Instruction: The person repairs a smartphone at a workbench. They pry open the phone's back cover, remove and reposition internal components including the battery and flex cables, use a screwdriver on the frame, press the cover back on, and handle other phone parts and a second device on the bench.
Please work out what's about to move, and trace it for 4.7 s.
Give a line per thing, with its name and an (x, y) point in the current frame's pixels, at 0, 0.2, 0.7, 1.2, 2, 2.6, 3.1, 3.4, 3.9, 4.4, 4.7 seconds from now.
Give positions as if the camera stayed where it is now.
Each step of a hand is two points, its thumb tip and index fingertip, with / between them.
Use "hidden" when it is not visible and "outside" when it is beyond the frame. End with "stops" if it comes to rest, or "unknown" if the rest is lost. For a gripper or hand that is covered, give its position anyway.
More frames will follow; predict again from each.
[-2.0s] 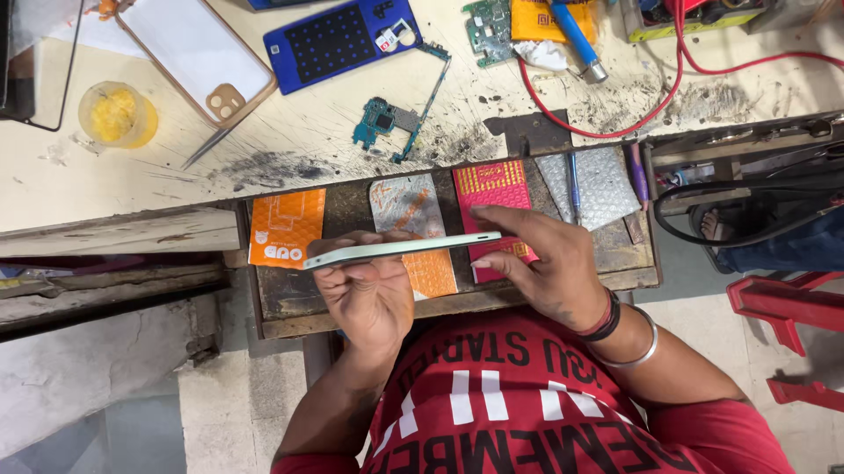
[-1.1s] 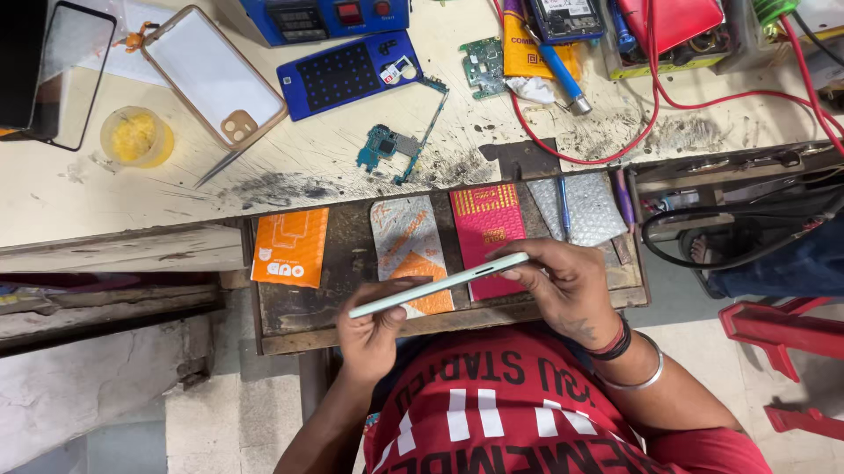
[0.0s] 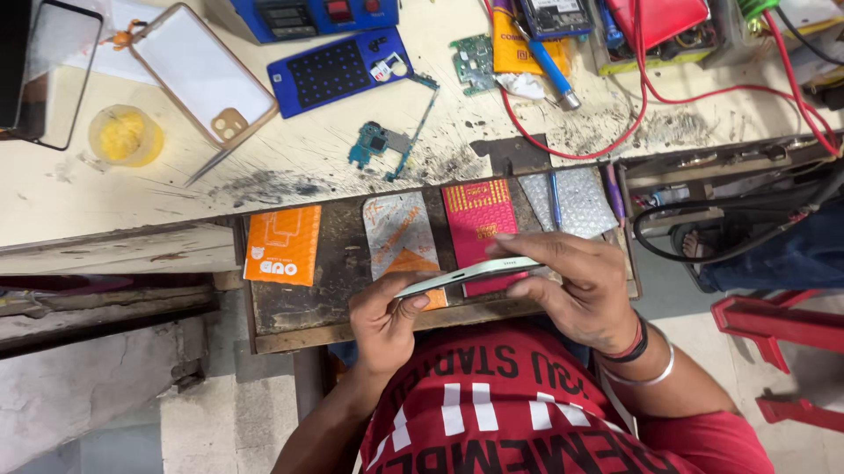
mint green smartphone: (468, 274) (460, 276) (470, 274) (467, 282) (437, 285) (425, 276) (419, 286) stops
left hand: (427, 291)/(428, 273) (428, 288)/(430, 270) (438, 282)/(436, 263) (466, 298)/(466, 271) (438, 294)/(430, 277) (411, 289)/(405, 271) (431, 288)/(426, 272) (434, 285)/(429, 271) (434, 285)/(427, 270) (442, 281)/(434, 266) (424, 291)/(419, 270)
right hand: (512, 282)/(509, 247) (498, 274)/(495, 251) (499, 275)/(501, 254) (488, 285)/(480, 270) (482, 279)/(476, 255) (498, 271)/(477, 248) (445, 291)/(442, 253) (450, 281)/(447, 251) (450, 289)/(445, 252) (459, 280)/(455, 251) (462, 294)/(459, 257)

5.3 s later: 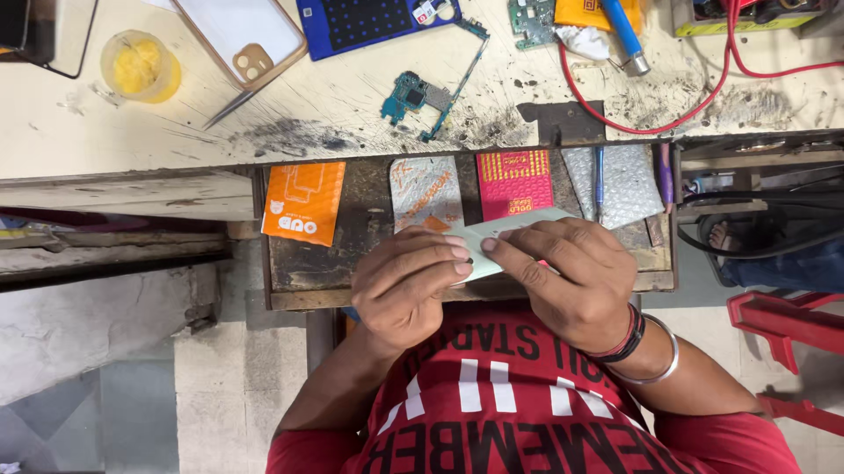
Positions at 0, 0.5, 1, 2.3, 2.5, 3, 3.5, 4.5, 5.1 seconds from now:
mint green smartphone: (485, 245) (483, 254) (432, 240) stops
SIM tray with SIM card: (429, 11) (429, 11) (429, 11) (435, 17) (433, 19) (434, 21) (440, 19) stops
left hand: (466, 262)/(468, 264) (468, 271)/(463, 262) (437, 255)/(437, 230) (426, 78)/(417, 59) (413, 77)/(403, 61) (384, 132)/(378, 123) (390, 134)/(386, 124) stops
right hand: (514, 263)/(491, 240) (515, 266)/(498, 244) (511, 184)/(506, 168) (442, 13)/outside (439, 16)/outside (434, 18)/outside (445, 11)/outside (450, 33)/(447, 3) (451, 33)/(452, 6)

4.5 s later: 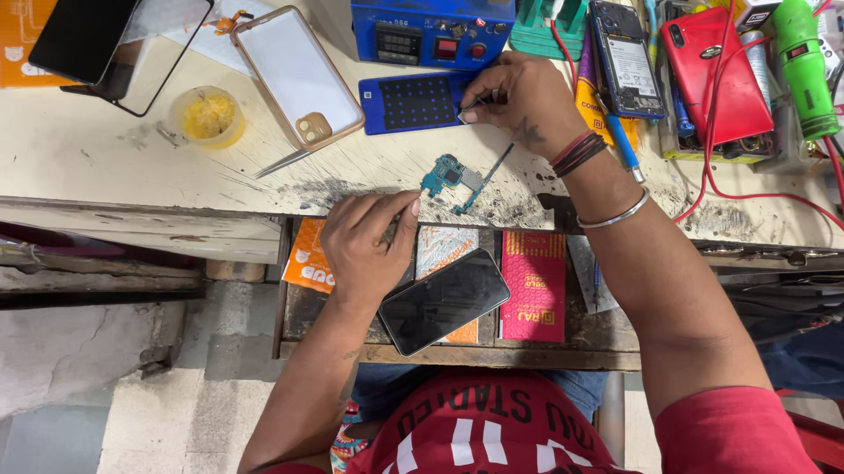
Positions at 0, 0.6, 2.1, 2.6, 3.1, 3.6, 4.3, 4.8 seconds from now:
mint green smartphone: (444, 302) (444, 302) (455, 289) (462, 292) (493, 315) stops
SIM tray with SIM card: (470, 115) (471, 115) (492, 124) (540, 275) (519, 311) hidden hidden hidden
left hand: (414, 200)/(414, 193) (416, 199)/(415, 193) (460, 321)/(432, 251) (460, 319)/(439, 273) (449, 330)/(479, 302) (456, 333)/(483, 303) (477, 330)/(467, 315) (477, 329)/(474, 306)
right hand: (467, 122)/(467, 98) (468, 122)/(471, 101) (490, 124)/(491, 117) (537, 276)/(531, 269) (546, 326)/(526, 314) (537, 340)/(512, 309) (524, 341)/(497, 298) (531, 322)/(521, 313)

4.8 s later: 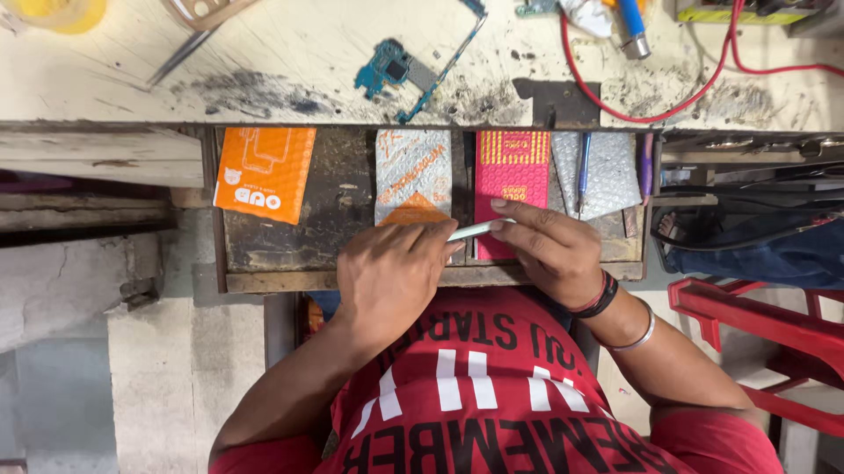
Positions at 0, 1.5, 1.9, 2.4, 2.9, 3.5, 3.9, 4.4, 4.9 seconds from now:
mint green smartphone: (464, 232) (477, 215) (469, 132) (441, 152) (454, 268) (463, 301) (459, 316) (460, 319) (452, 305)
clear phone case with gold rim: (208, 9) outside (373, 106) (433, 146) (455, 250) (465, 287) (461, 305) (462, 313) (454, 294)
left hand: (453, 248)/(448, 224) outside (367, 154)/(359, 122) (437, 197)/(426, 163) (431, 251)/(434, 228) (415, 286)/(429, 271) (438, 321)/(439, 291) (442, 326)/(442, 302) (428, 305)/(426, 285)
right hand: (513, 236)/(500, 228) (510, 258)/(496, 212) (506, 186)/(519, 137) (461, 203)/(506, 143) (476, 289)/(473, 237) (524, 304)/(495, 282) (518, 320)/(499, 298) (517, 323)/(504, 299) (509, 319)/(505, 283)

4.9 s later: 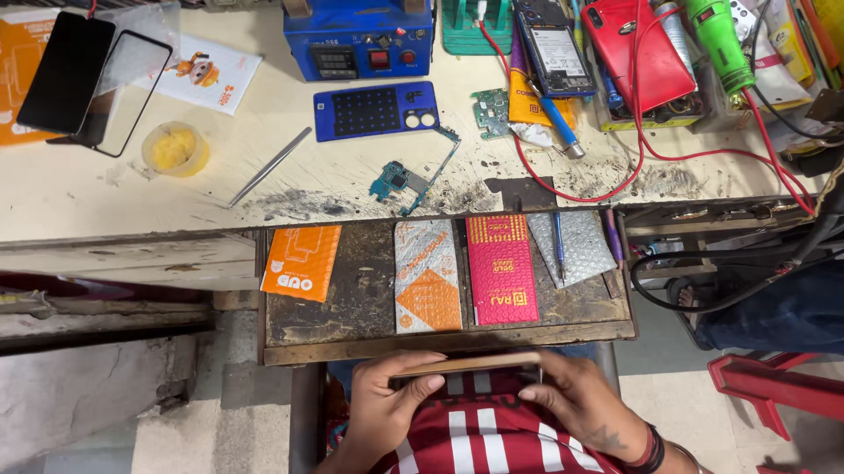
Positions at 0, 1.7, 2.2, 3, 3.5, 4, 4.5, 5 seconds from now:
mint green smartphone: (466, 378) (424, 256) hidden hidden hidden hidden hidden hidden
clear phone case with gold rim: (466, 365) (424, 256) hidden hidden hidden hidden hidden hidden
left hand: (442, 378)/(440, 358) (400, 268)/(402, 238) unknown
right hand: (522, 389)/(515, 353) (535, 279)/(523, 240) (507, 282)/(500, 261) (505, 300)/(498, 293) (525, 325)/(518, 321) (527, 331)/(519, 325) (511, 324)/(507, 313) (575, 114)/(578, 69)

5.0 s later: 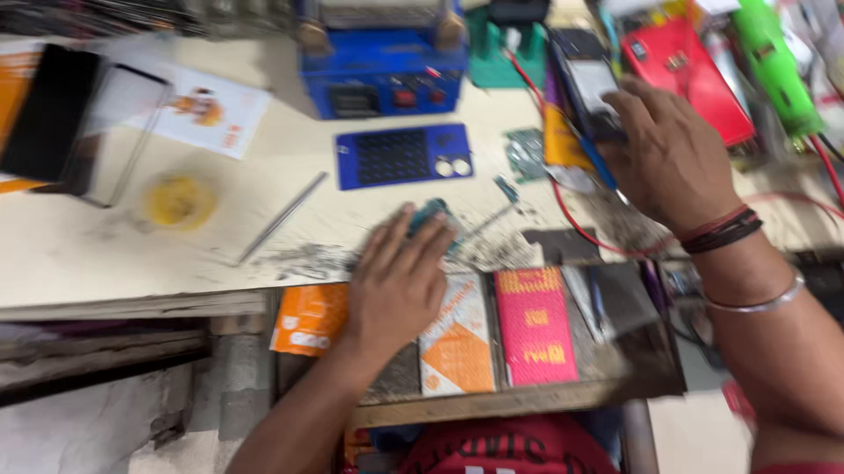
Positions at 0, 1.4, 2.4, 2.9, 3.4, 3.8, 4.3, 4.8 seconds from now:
dark phone with exposed battery: (588, 82) (508, 341) (499, 326) (497, 328) (496, 327) (491, 327) (486, 328) (468, 332)
slim blue screwdriver: (595, 300) (595, 300) (607, 310) (636, 362) (543, 346) (504, 316) (491, 304) hidden
left hand: (442, 258)/(447, 229) (439, 277)/(456, 269) (471, 328)/(476, 304) (464, 317)/(477, 301) (450, 309)/(482, 300) (457, 311)/(487, 298) (459, 309)/(486, 300) (458, 316)/(488, 300)
right hand: (608, 148)/(613, 102) (564, 364)/(538, 354) (610, 333)/(624, 322) (643, 384)/(641, 363) (566, 363)/(556, 345) (542, 333)/(519, 315) (540, 341)/(507, 311) (514, 337)/(519, 332)

